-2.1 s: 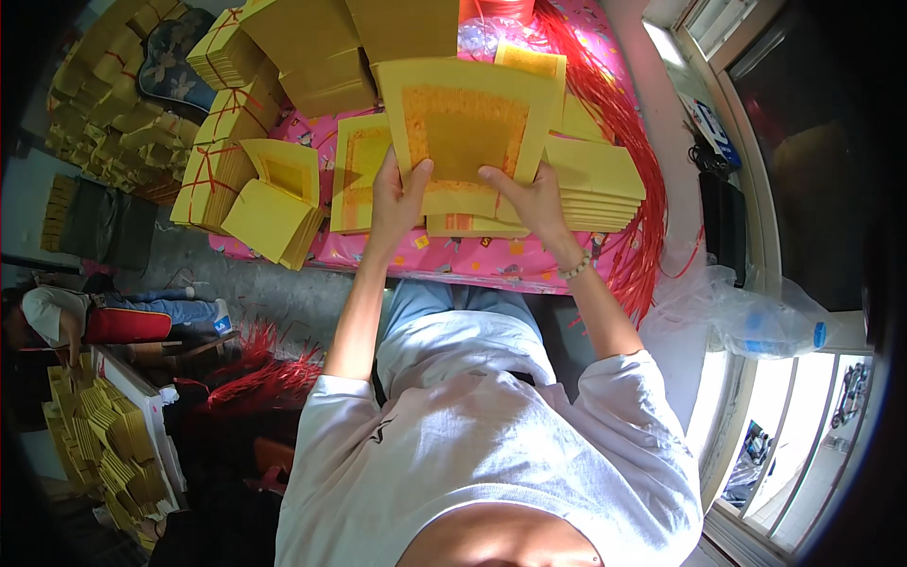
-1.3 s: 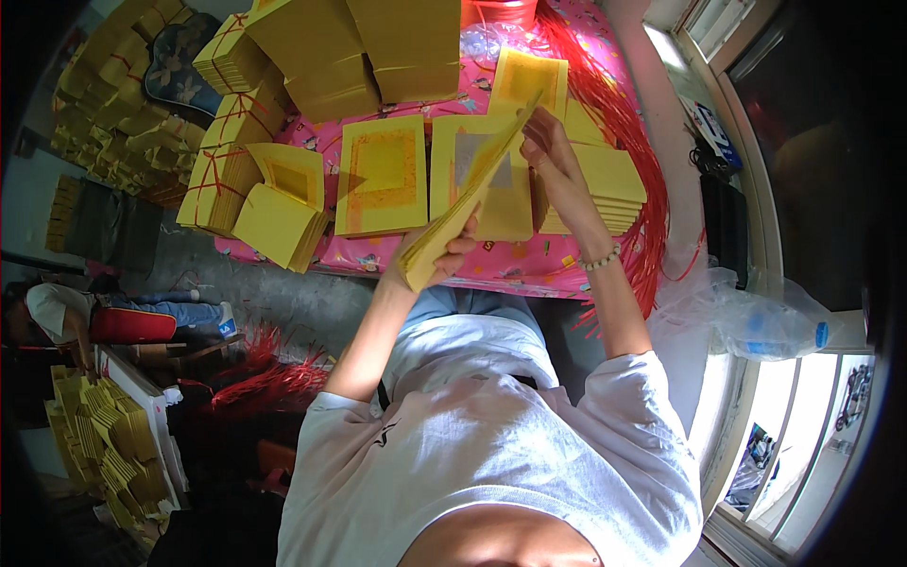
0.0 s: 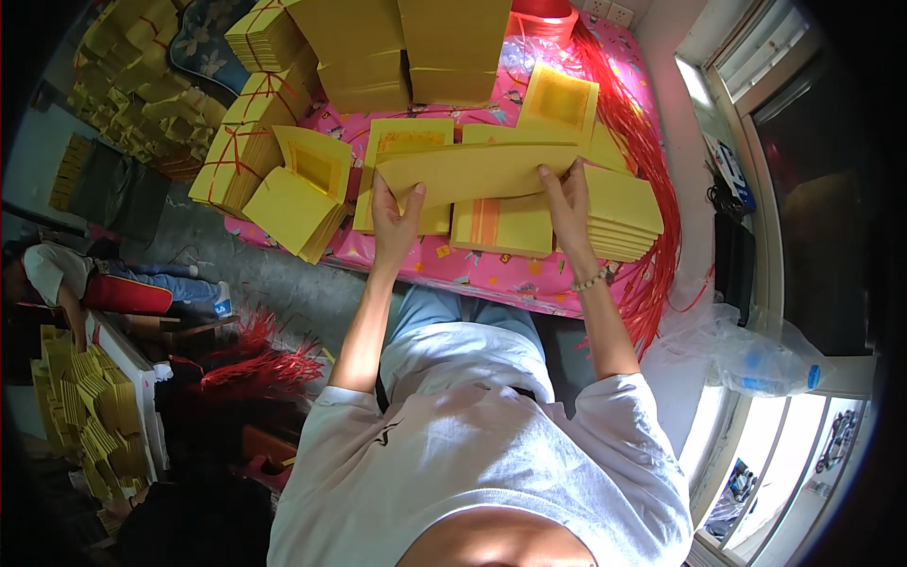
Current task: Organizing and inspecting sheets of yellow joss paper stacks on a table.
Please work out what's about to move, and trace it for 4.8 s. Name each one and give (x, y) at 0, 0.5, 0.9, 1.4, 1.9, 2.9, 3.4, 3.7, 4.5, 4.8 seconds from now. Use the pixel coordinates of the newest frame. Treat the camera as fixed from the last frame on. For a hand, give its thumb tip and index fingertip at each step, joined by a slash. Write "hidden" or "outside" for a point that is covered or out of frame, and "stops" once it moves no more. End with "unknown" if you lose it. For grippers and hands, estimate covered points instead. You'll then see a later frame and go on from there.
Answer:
yellow joss paper sheaf with gold print: (478, 170) (481, 169) (478, 170) (506, 208) (524, 207) (509, 186) (513, 175) (509, 177) (511, 189) (511, 188)
left hand: (422, 186)/(405, 155) (426, 182)/(403, 151) (429, 184)/(406, 152) (467, 215)/(464, 160) (511, 225)/(504, 168) (464, 151)/(477, 152) (475, 156)/(475, 145) (492, 179)/(487, 159) (501, 171)/(502, 160) (501, 172)/(496, 163)
right hand: (544, 167)/(556, 144) (552, 173)/(557, 144) (548, 172)/(552, 143) (568, 149)/(548, 144) (505, 188)/(494, 173) (532, 175)/(521, 167) (522, 178)/(534, 153) (515, 194)/(528, 164) (529, 175)/(528, 159) (531, 174)/(528, 161)

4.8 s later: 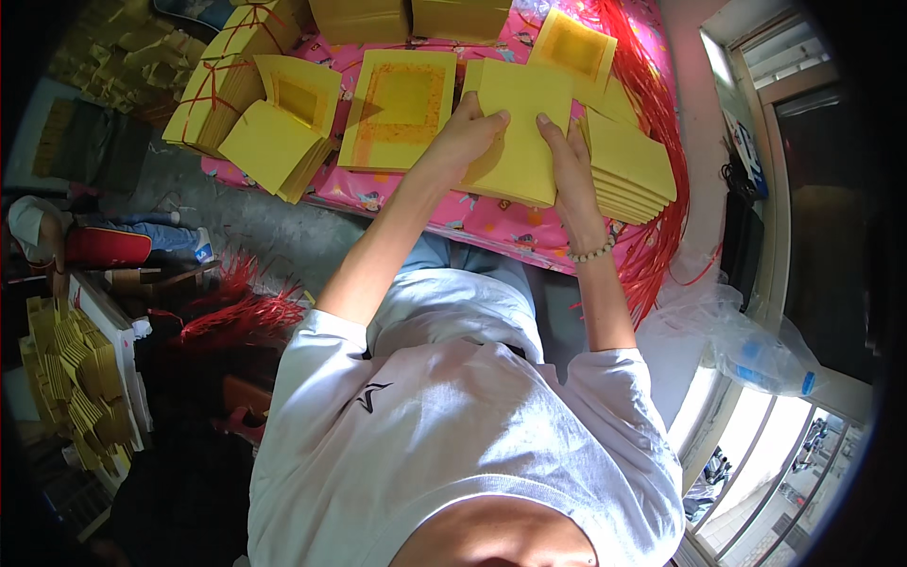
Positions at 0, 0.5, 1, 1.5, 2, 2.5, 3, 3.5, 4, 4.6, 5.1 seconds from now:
yellow joss paper sheaf with gold print: (519, 130) (520, 135) (523, 124) (526, 127) (525, 135) (519, 138) (517, 132) (519, 130) (515, 139) (498, 156) (486, 163)
left hand: (509, 111)/(503, 102) (512, 115)/(506, 116) (505, 120)/(491, 103) (508, 126)/(504, 100) (507, 132)/(504, 105) (502, 138)/(499, 113) (502, 125)/(498, 98) (505, 110)/(508, 97) (496, 128)/(494, 99) (481, 144)/(479, 114) (472, 151)/(473, 118)
right hand: (543, 117)/(539, 103) (541, 124)/(532, 114) (530, 132)/(538, 106) (531, 142)/(540, 114) (535, 141)/(549, 108) (534, 121)/(525, 85) (544, 113)/(561, 68) (544, 122)/(538, 108) (542, 132)/(534, 121) (541, 119)/(534, 119) (537, 133)/(526, 134)

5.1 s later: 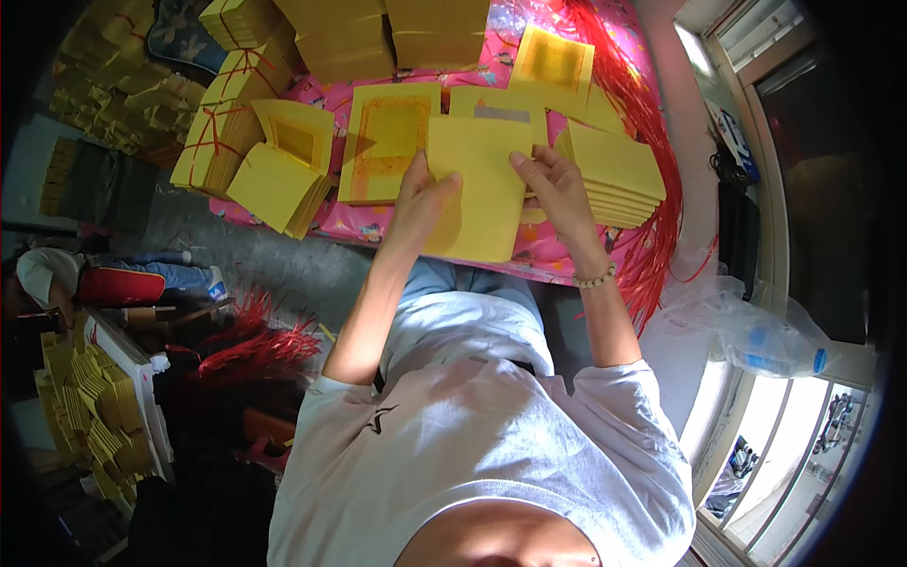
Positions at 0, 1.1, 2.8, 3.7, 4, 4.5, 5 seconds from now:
yellow joss paper sheaf with gold print: (475, 187) (462, 169) (463, 212) (415, 104) (332, 126) (276, 180) (285, 182)
folded yellow joss paper sheaf: (283, 162) (283, 162) (283, 162) (283, 180) (265, 176) hidden hidden
left hand: (460, 177)/(458, 145) (447, 156)/(445, 134) (449, 205)/(446, 175) (291, 138)/(303, 108) (257, 205)/(260, 188) (281, 228)/(275, 212) (283, 226)/(278, 216)
right hand: (519, 152)/(510, 155) (487, 202)/(483, 204) (497, 181)/(495, 168) (438, 96)/(433, 89) (345, 108)/(346, 105) (279, 164)/(286, 161) (292, 169)/(301, 158)

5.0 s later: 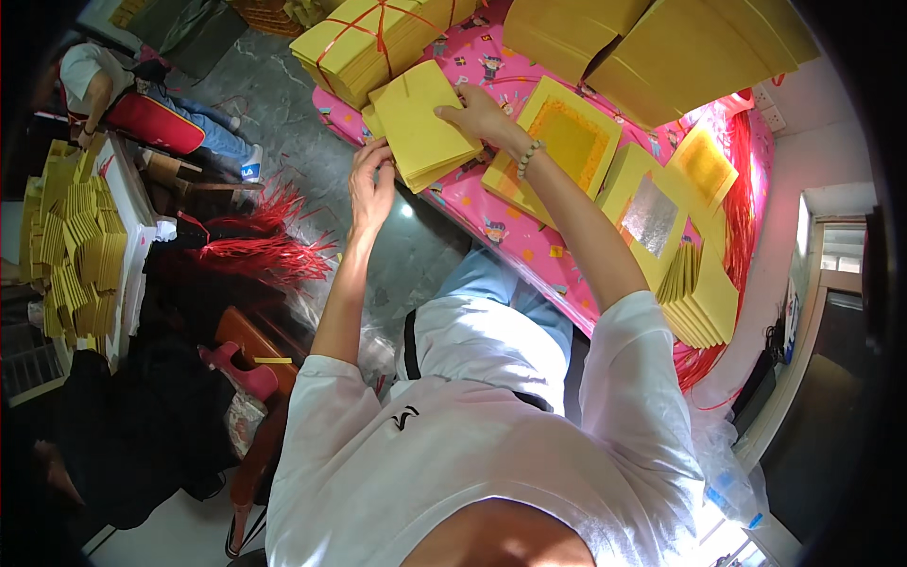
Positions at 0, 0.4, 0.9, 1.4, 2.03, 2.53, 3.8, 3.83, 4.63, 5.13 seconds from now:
yellow joss paper sheaf with gold print: (560, 145) (560, 145) (560, 145) (560, 145) (560, 145) (560, 145) (572, 154) (574, 153) (617, 173) (649, 208)
left hand: (392, 162)/(393, 149) (398, 153)/(394, 152) (406, 159)/(395, 158) (402, 152)/(369, 132) (397, 146)/(364, 125) (446, 163)/(433, 130) (506, 186)/(512, 164) (511, 187)/(520, 165) (555, 162)/(567, 147) (599, 196)/(605, 165)
right hand: (433, 110)/(443, 103) (432, 110)/(450, 96) (430, 118)/(451, 99) (430, 117)/(446, 90) (472, 106)/(482, 85) (552, 223)/(565, 202) (563, 201)/(568, 203) (564, 200)/(569, 202) (629, 201)/(670, 156) (615, 240)/(650, 192)

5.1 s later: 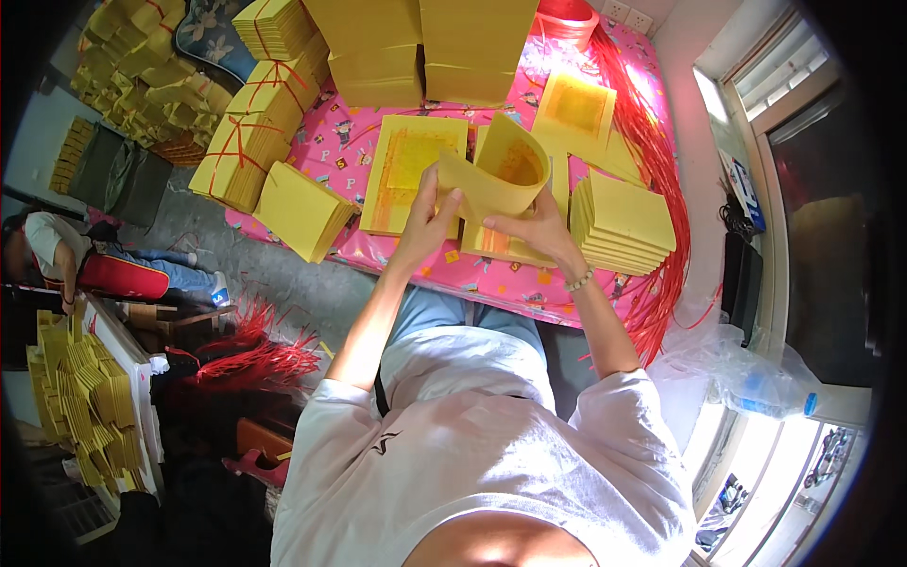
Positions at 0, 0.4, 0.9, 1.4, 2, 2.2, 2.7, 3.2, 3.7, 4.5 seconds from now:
yellow joss paper sheaf with gold print: (496, 174) (501, 167) (500, 173) (503, 182) (519, 181) (513, 181) (510, 180) (516, 174) (518, 188) (522, 197)
left hand: (459, 190)/(455, 161) (472, 177)/(467, 145) (485, 168)/(484, 153) (483, 174)/(489, 164) (489, 187)/(487, 170) (491, 186)/(487, 168) (491, 187)/(487, 168) (488, 180)/(487, 162) (500, 180)/(507, 163) (497, 195)/(498, 177)
right hand: (488, 220)/(507, 160) (491, 205)/(504, 157) (518, 162)/(505, 159) (518, 168)/(508, 163) (526, 188)/(553, 138) (519, 182)/(520, 134) (521, 182)/(516, 135) (531, 184)/(561, 127) (532, 183)/(526, 173) (536, 205)/(533, 187)

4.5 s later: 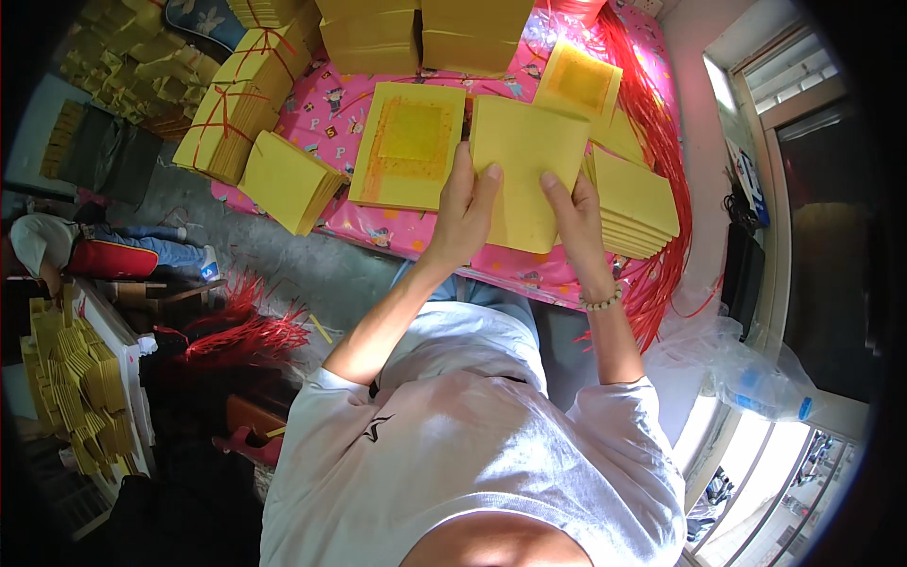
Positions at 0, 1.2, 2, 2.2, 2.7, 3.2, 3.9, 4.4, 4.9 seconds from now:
yellow joss paper sheaf with gold print: (522, 170) (484, 206) (459, 194) (454, 189) (409, 180) (286, 169) (290, 176) (287, 178) (293, 172)
left hand: (495, 167)/(496, 149) (460, 192)/(465, 176) (435, 186)/(437, 164) (428, 184)/(428, 162) (380, 183)/(376, 161) (243, 213)/(251, 206) (280, 200)/(263, 199) (280, 199)/(262, 199) (287, 196)/(274, 199)
right hand: (536, 179)/(534, 160) (517, 198)/(507, 198) (489, 221)/(483, 216) (486, 227)/(480, 220) (453, 193)/(448, 185) (312, 155)/(318, 147) (304, 168)/(314, 150) (303, 171)/(310, 147) (311, 163)/(329, 147)

